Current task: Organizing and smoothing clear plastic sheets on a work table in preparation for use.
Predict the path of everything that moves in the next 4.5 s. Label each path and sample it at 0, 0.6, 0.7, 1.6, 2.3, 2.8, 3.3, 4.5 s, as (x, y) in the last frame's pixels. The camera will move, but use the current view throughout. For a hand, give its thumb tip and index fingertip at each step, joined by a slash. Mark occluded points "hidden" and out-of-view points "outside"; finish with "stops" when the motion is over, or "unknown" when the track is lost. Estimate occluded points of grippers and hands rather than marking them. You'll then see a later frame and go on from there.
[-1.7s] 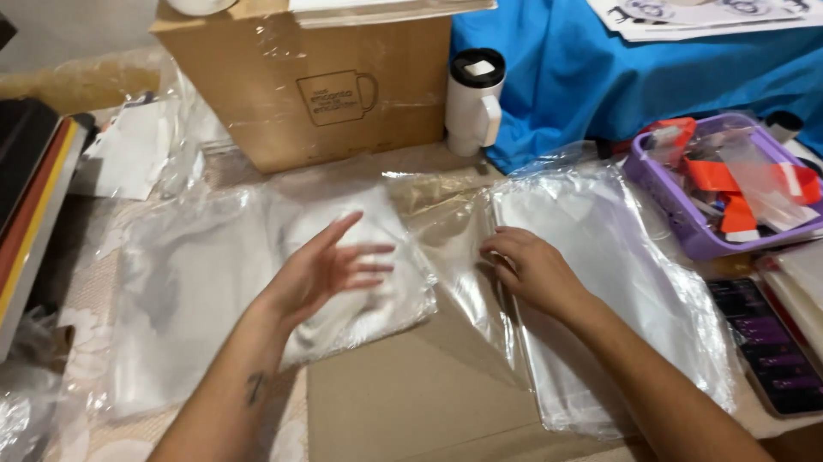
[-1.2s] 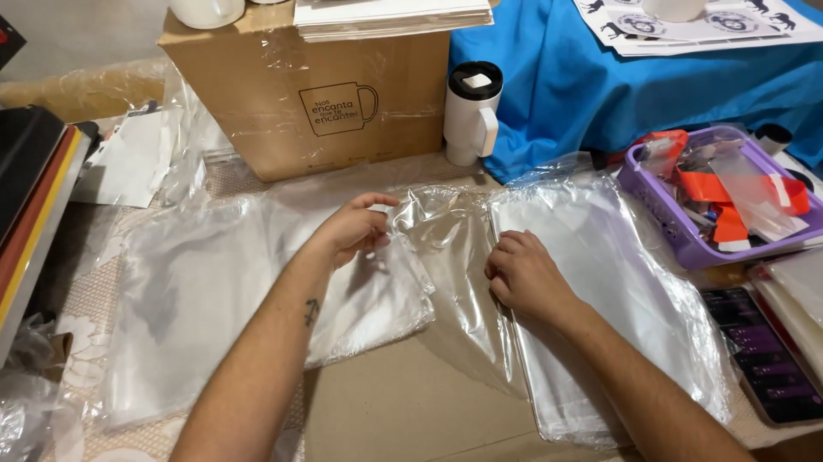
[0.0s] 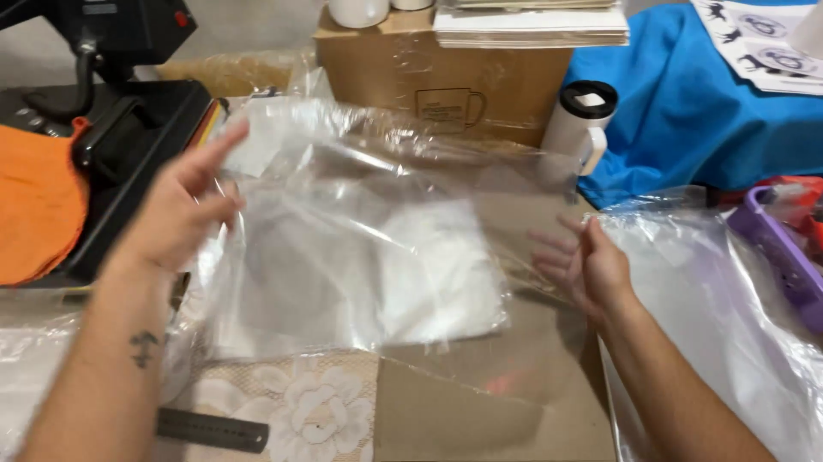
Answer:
clear plastic sheet: (399, 250) (348, 236) (354, 243) (354, 268) (371, 284) (422, 231) (449, 207) (383, 149)
left hand: (244, 206)/(242, 126) (214, 283)/(188, 213) (221, 276)/(214, 229) (231, 309)/(237, 278) (311, 339)/(310, 277) (295, 238)/(300, 239) (275, 301)/(317, 306) (349, 131)/(355, 91)
right hand: (594, 217)/(557, 216) (503, 174)/(507, 135) (483, 183)/(491, 143) (449, 227)/(467, 185) (374, 364)/(370, 303) (518, 145)/(514, 140) (544, 67)/(556, 75) (355, 48)/outside

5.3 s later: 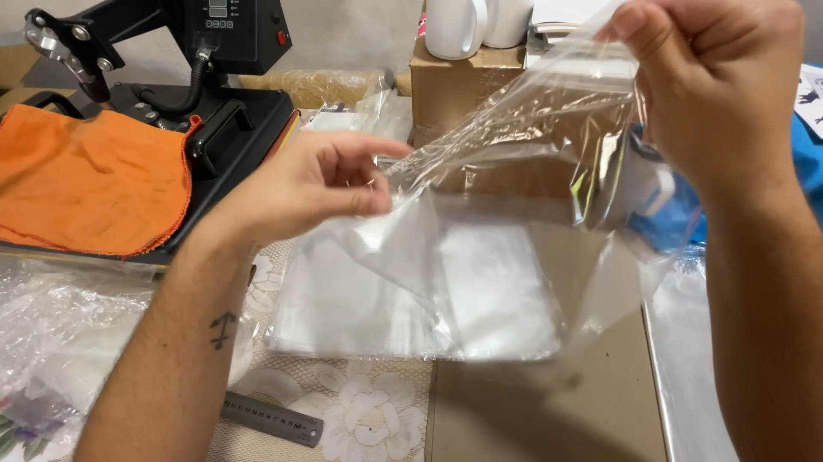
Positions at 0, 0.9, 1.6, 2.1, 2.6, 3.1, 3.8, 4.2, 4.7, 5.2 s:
clear plastic sheet: (527, 193) (433, 260) (417, 278) (419, 276) (416, 272) (417, 281) (413, 281) (416, 280) (418, 282) (421, 287)
left hand: (388, 208)/(412, 155) (224, 303)/(272, 275) (266, 342)/(288, 324) (276, 309)/(292, 288) (398, 209)/(401, 194) (418, 233)/(407, 215) (374, 223)/(350, 211) stops
right hand: outside/(604, 36) (626, 277)/(613, 267) (555, 335)/(533, 324) (566, 344)/(540, 333) (413, 192)/(397, 168) (434, 228)/(443, 210) (494, 243)/(537, 229) (398, 334)/(411, 290) (477, 379)/(512, 318) (510, 335)/(565, 299)

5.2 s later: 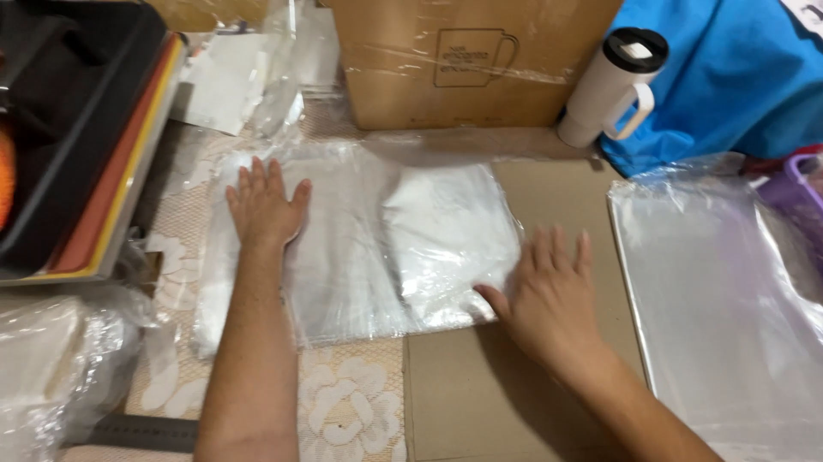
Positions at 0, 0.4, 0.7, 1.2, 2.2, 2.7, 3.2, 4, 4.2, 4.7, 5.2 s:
clear plastic sheet: hidden hidden hidden hidden (726, 330) (622, 313) (562, 305) (394, 224) (354, 256) (351, 268) (349, 269)
left hand: (308, 179)/(273, 164) (305, 179)/(272, 162) (296, 183)/(259, 167) (329, 178)/(305, 136) (696, 407)/(695, 374) (600, 234)/(584, 244) (512, 226)/(513, 238) (243, 90)/(248, 68) (206, 176)/(202, 156) (227, 245)/(208, 194) (215, 272)/(213, 222)
right hand: (476, 289)/(529, 241) (378, 202)/(402, 167) (404, 198)/(439, 163) (449, 214)/(492, 153) (783, 398)/outside (580, 436)/(560, 399) (612, 321)/(622, 330) (601, 287)/(599, 288) (581, 248)/(576, 243) (490, 221)/(507, 188) (493, 173)/(492, 156)

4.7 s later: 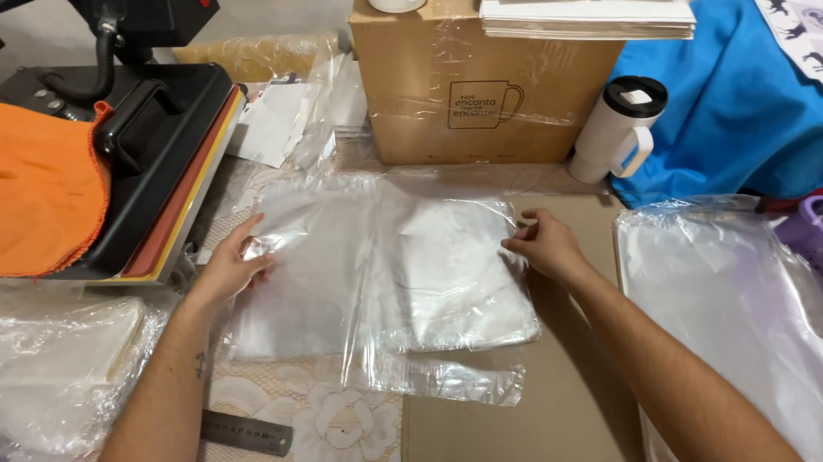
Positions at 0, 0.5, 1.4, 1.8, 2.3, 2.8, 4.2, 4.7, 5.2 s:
clear plastic sheet: (375, 285) (373, 286) (375, 268) (392, 268) (404, 273) stops
clear plastic sheet: hidden hidden hidden hidden (727, 349) (727, 349) (589, 315) (561, 314) (543, 306)
left hand: (270, 258)/(258, 214) (258, 281)/(261, 238) (273, 220)/(263, 204) (278, 213)/(280, 187) (675, 426)/(676, 356) (689, 420)/(672, 348) (568, 287)/(565, 267) (508, 244)/(507, 254) (492, 225)/(497, 224)
right hand: (506, 247)/(524, 217) (511, 203)/(512, 186) (479, 189)/(472, 171) (531, 243)/(530, 201) (705, 313)/(741, 282) (703, 296)/(743, 263) (629, 341)/(628, 311) (628, 327)/(635, 330) (621, 330)/(635, 346)

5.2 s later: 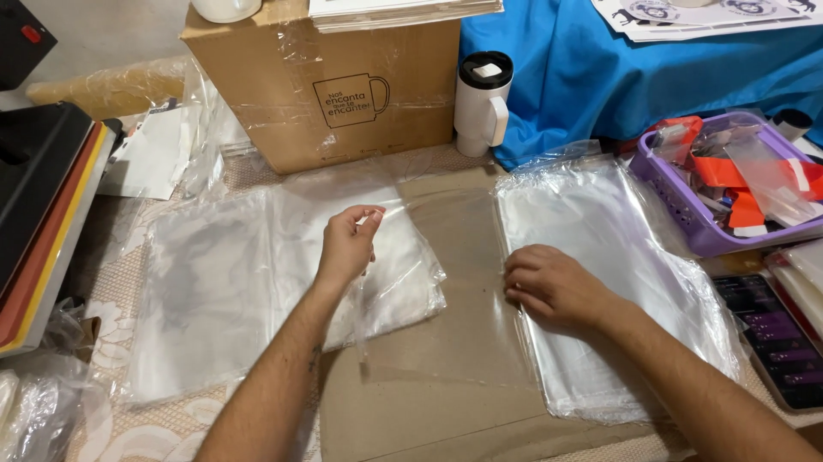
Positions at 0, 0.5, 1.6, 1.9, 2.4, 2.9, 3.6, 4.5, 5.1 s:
clear plastic sheet: (444, 282) (400, 256) (293, 287) (298, 294) (295, 285) (294, 271) (283, 274) stops
left hand: (376, 216)/(384, 214) (315, 181)/(322, 147) (157, 304)/(157, 264) (157, 308)/(159, 264) (153, 308)/(152, 266) (153, 297)/(141, 262) (145, 338)/(86, 306) (515, 347)/(509, 284) (517, 290)/(497, 239)
right hand: (501, 289)/(519, 300) (498, 285)/(516, 286) (407, 221)/(421, 196) (398, 216)/(413, 193) (394, 198)/(402, 179) (379, 183)/(390, 161) (345, 251)/(364, 221) (564, 239)/(598, 184) (523, 278)/(514, 251)

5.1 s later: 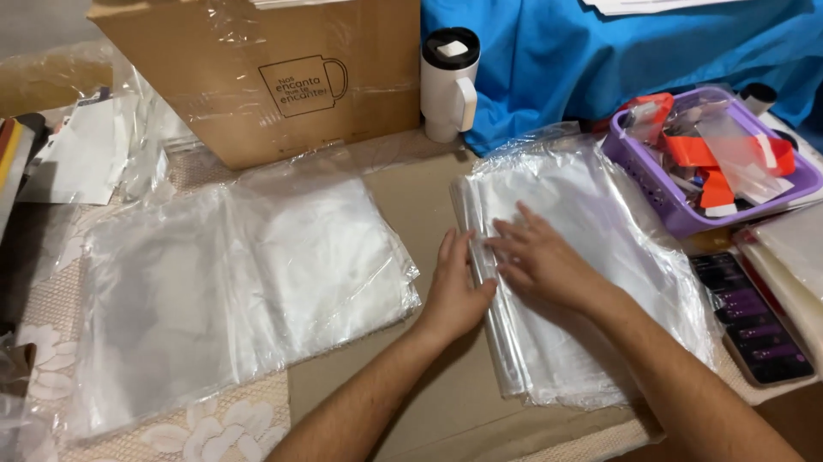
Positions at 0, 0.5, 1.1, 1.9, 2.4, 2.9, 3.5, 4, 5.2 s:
clear plastic sheet: (579, 272) (579, 272) (570, 272) (529, 272) (434, 297) (399, 286) (262, 293) (247, 302) (249, 282)
left hand: (493, 285)/(469, 231) (520, 289)/(513, 247) (558, 318)/(529, 273) (460, 247)/(452, 236) (352, 263)/(361, 265) (306, 237)/(312, 243) (59, 239)/(66, 250) (95, 313)/(52, 284) (111, 344)/(88, 303)
right hand: (498, 271)/(488, 243) (535, 218)/(566, 176) (577, 210)/(590, 188) (536, 204)/(529, 187) (465, 294)/(466, 283) (469, 291)/(483, 285) (456, 262)/(474, 269) (368, 235)/(386, 194) (350, 183)/(365, 153)

